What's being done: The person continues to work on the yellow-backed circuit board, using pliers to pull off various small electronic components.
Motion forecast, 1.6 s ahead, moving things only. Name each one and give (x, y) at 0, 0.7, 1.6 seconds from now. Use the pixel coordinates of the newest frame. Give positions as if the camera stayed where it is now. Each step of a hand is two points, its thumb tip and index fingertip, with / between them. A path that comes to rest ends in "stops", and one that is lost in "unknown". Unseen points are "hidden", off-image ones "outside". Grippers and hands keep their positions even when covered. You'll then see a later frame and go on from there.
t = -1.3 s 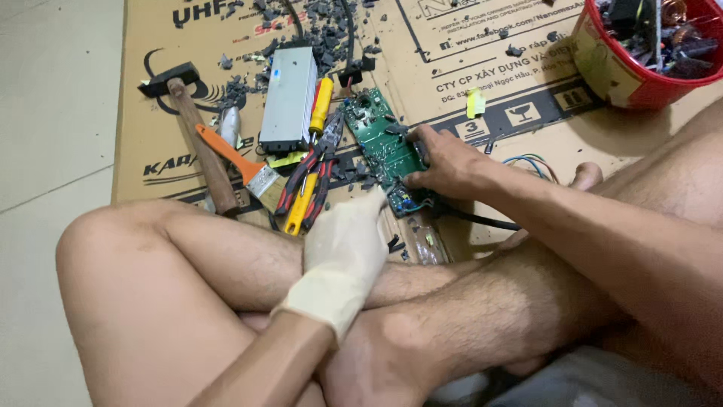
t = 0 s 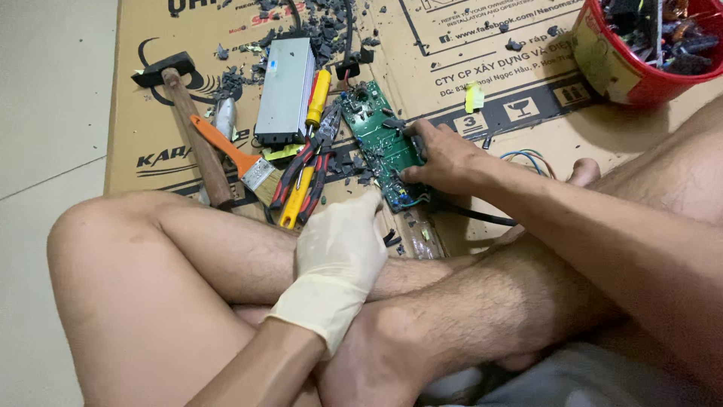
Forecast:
left hand: (370, 220)/(380, 213) (378, 225)/(391, 225) (405, 231)/(402, 224)

